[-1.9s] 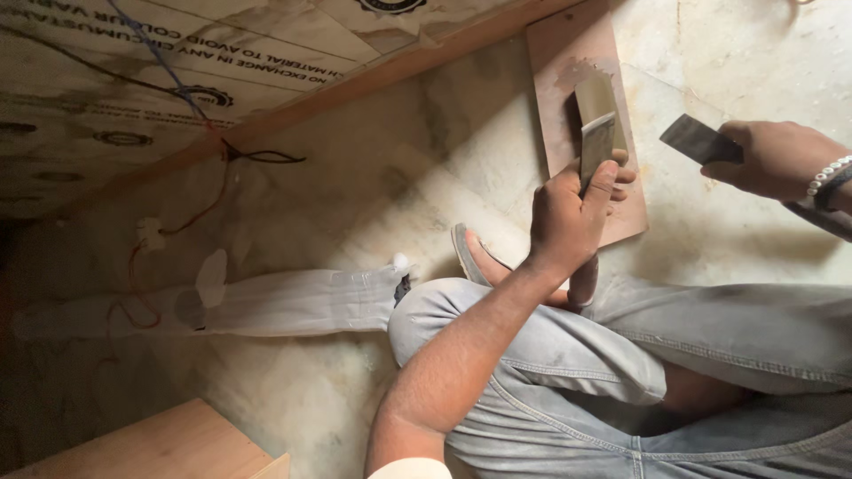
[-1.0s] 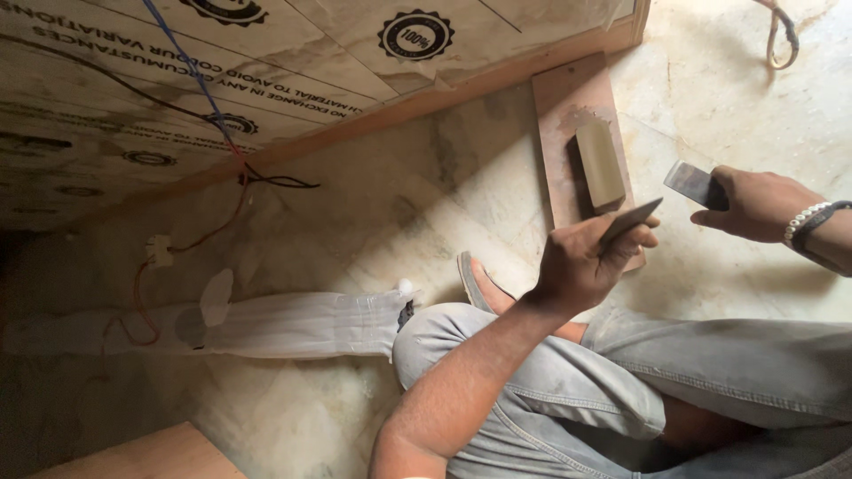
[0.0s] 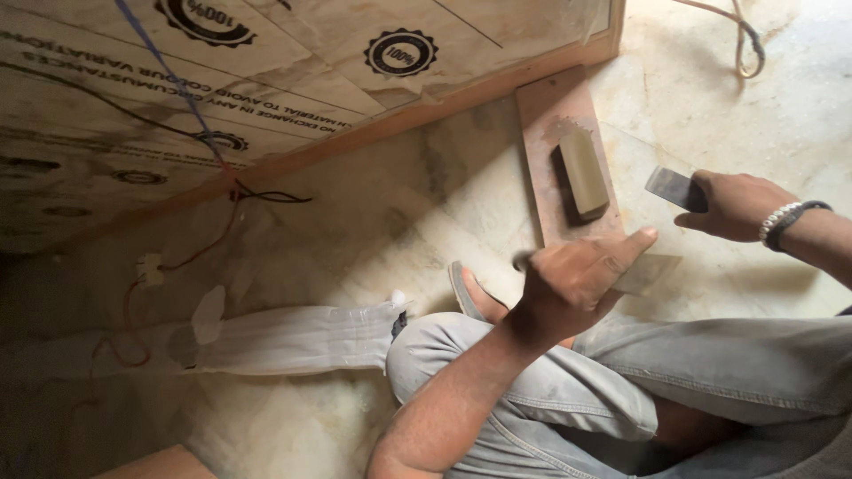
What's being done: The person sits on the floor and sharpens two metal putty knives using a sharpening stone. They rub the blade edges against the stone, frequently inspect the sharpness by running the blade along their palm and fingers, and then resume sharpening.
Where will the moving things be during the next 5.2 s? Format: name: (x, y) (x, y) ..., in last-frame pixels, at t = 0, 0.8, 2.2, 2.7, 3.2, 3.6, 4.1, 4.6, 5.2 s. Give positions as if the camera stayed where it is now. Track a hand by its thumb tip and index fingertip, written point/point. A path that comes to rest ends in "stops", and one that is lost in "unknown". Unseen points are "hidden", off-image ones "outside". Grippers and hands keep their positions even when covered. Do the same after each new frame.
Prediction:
wide chisel with brown wooden handle: (615, 270) (549, 256) (585, 240) (590, 256) (592, 261) (595, 264) (599, 270) stops
wide chisel with grey and red handle: (719, 202) (721, 193) (628, 248) (631, 253) (633, 257) (638, 260) stops
left hand: (637, 274)/(648, 234) (551, 198)/(583, 208) (596, 216)/(596, 214) (603, 220)/(605, 224) (605, 223)/(607, 231) (606, 221)/(612, 228) stops
right hand: (678, 222)/(701, 200) (706, 158)/(660, 173) (625, 210)/(620, 199) stops

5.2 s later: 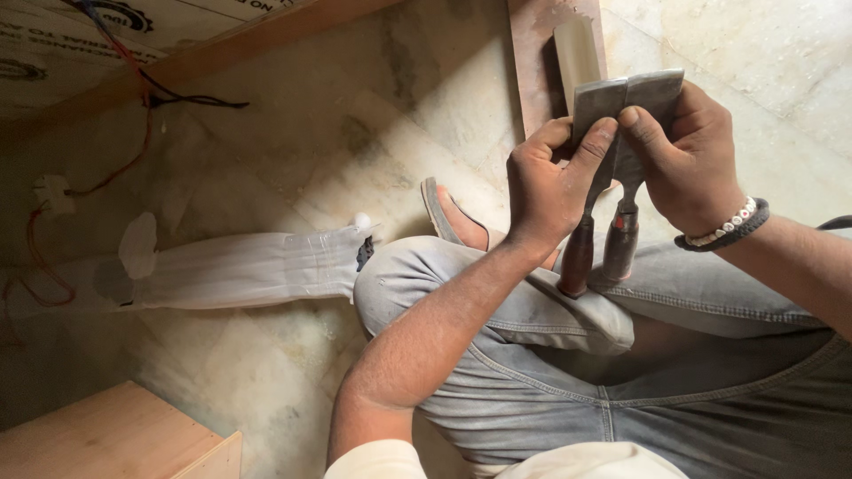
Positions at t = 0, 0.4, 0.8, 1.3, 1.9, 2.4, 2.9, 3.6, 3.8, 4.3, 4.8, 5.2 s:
wide chisel with brown wooden handle: (592, 186) (591, 184) (590, 146) (603, 148) (594, 218) (600, 193) (602, 187) (608, 187) (608, 188) (608, 184) (601, 185) (599, 148)
wide chisel with grey and red handle: (634, 176) (632, 175) (640, 156) (681, 133) hidden hidden hidden hidden hidden hidden hidden hidden
left hand: (610, 128)/(610, 134) (608, 128)/(610, 133) (617, 138)/(602, 137) (623, 146)/(612, 138) (607, 154)/(604, 161) (613, 120)/(613, 129) (614, 117)/(612, 130) (618, 113)/(621, 129) (620, 111)/(620, 127) (617, 109)/(620, 122) (606, 107)/(613, 117) (569, 83)/(581, 88)
right hand: (628, 114)/(624, 104) (627, 115)/(625, 106) (640, 121)/(640, 109) (646, 131)/(646, 123) (623, 149)/(616, 143) (692, 49)/(679, 53) (630, 129)/(641, 118) (648, 177)/(641, 169) (649, 178)/(648, 162) (651, 176)/(657, 156) (625, 146)/(631, 130) (603, 117)/(586, 168)

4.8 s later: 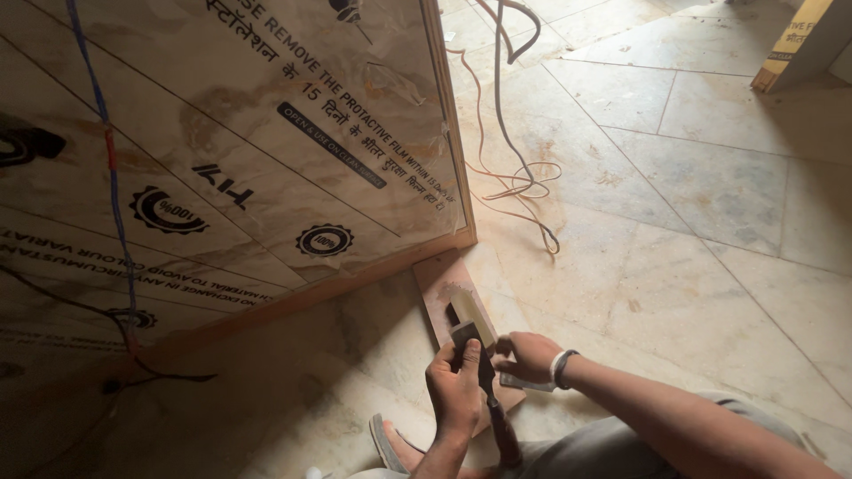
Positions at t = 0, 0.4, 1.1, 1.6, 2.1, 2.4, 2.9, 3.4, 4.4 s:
wide chisel with brown wooden handle: (489, 391) (480, 367) (482, 345) (484, 341) (483, 345) (487, 347) (491, 341) (496, 346) (496, 335)
left hand: (474, 341)/(480, 346) (450, 330)/(457, 332) (452, 328)/(450, 306) (457, 329)/(449, 305) (449, 321)/(452, 312) (458, 324)/(458, 317) (454, 324)/(454, 318) (445, 321)/(451, 318) (440, 323)/(446, 313)
right hand: (496, 364)/(497, 353) (475, 347)/(476, 384) (482, 335)/(487, 369) (483, 334)/(487, 367) (484, 335)/(486, 365) (489, 323)/(479, 357) (492, 317)/(485, 353) (495, 314)/(479, 348) (481, 351)/(480, 323)

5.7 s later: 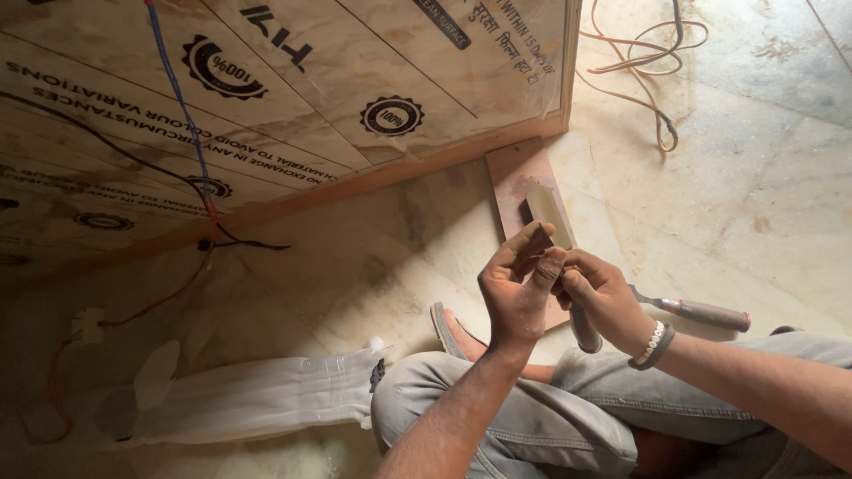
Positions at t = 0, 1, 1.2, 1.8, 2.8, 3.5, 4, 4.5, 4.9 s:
wide chisel with brown wooden handle: (566, 277) (559, 279) (556, 282) (556, 277) (571, 277) (576, 278) (596, 317) (618, 330) (612, 373)
left hand: (557, 255)/(543, 227) (563, 261)/(551, 226) (567, 263)/(556, 230) (563, 265)/(547, 228) (548, 249)/(557, 224) (544, 247)/(546, 225) (535, 286)/(508, 197) (476, 282)/(507, 208) (590, 314)/(547, 217)
right hand: (566, 274)/(551, 275) (559, 291)/(547, 234) (562, 293)/(551, 228) (555, 289)/(550, 234) (552, 281)/(549, 267) (547, 282)/(549, 269) (584, 264)/(536, 277) (607, 264)/(581, 299) (597, 307)/(578, 337)

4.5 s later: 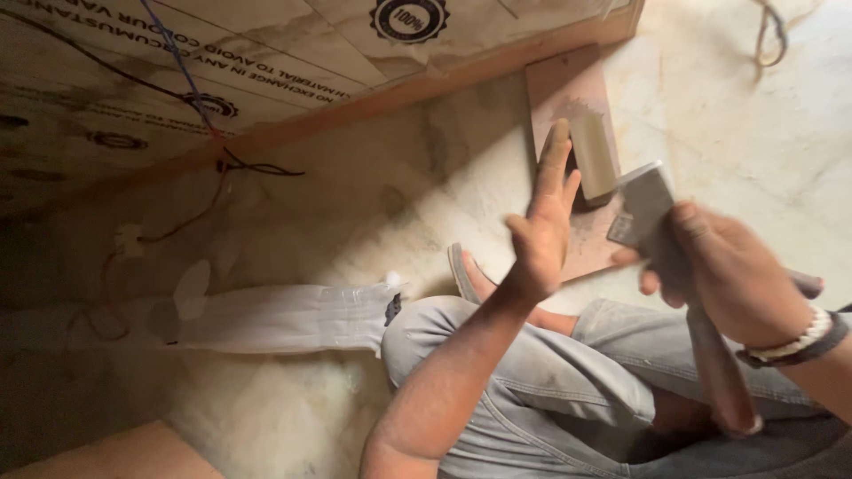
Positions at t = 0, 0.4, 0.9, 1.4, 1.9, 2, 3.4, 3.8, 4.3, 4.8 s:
wide chisel with brown wooden handle: (682, 286) (663, 334) (639, 331) (646, 330) (643, 328) (641, 331) (655, 323) (649, 328) (651, 325) (639, 330)
left hand: (502, 220)/(560, 128) (635, 272)/(605, 142) (666, 314)/(641, 159) (671, 291)/(644, 165) (631, 249)/(645, 167) (617, 235)/(647, 166) (682, 275)/(671, 195) (612, 220)/(672, 184) (629, 231)/(671, 191) (677, 241)/(642, 177)
right hand: (685, 205)/(642, 244) (660, 257)/(629, 287) (646, 249)/(609, 282) (652, 241)/(622, 271) (655, 234)/(626, 264) (653, 236)/(625, 264) (680, 231)/(651, 253) (670, 236)/(643, 259) (677, 233)/(648, 255) (648, 242)/(627, 261)

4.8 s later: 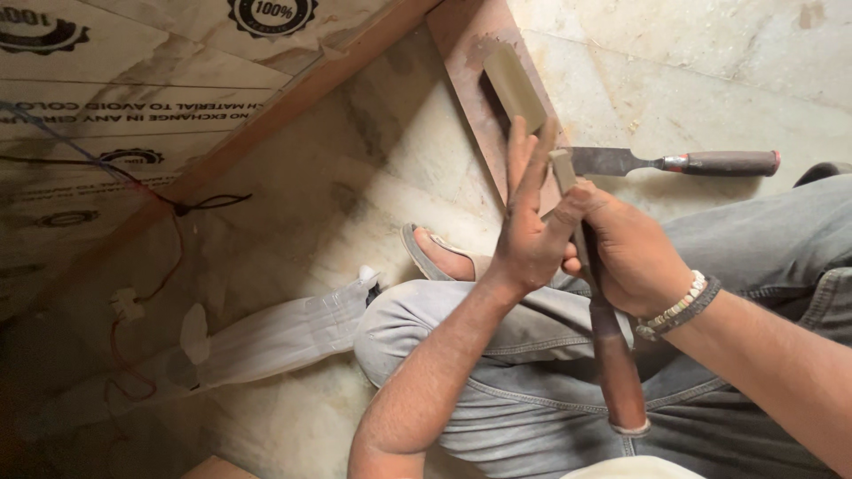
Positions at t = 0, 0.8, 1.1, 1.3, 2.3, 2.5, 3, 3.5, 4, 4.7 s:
wide chisel with brown wooden handle: (594, 285) (602, 282) (602, 281) (604, 282) (611, 279) (613, 278) (614, 269) (585, 283) (586, 296) (593, 283)
left hand: (582, 196)/(549, 121) (585, 249)/(544, 126) (588, 255)/(545, 128) (590, 256)/(548, 128) (601, 251)/(558, 128) (604, 251)/(561, 130) (598, 263)/(570, 137) (467, 232)/(505, 108) (563, 255)/(511, 119) (598, 269)/(532, 133)
right hand: (582, 186)/(566, 213) (586, 180)/(569, 218) (585, 178)/(568, 214) (587, 175)/(571, 208) (596, 168)/(576, 204) (599, 167)/(579, 202) (606, 158)/(585, 195) (582, 185)/(553, 207) (576, 196)/(550, 220) (588, 175)/(562, 202)

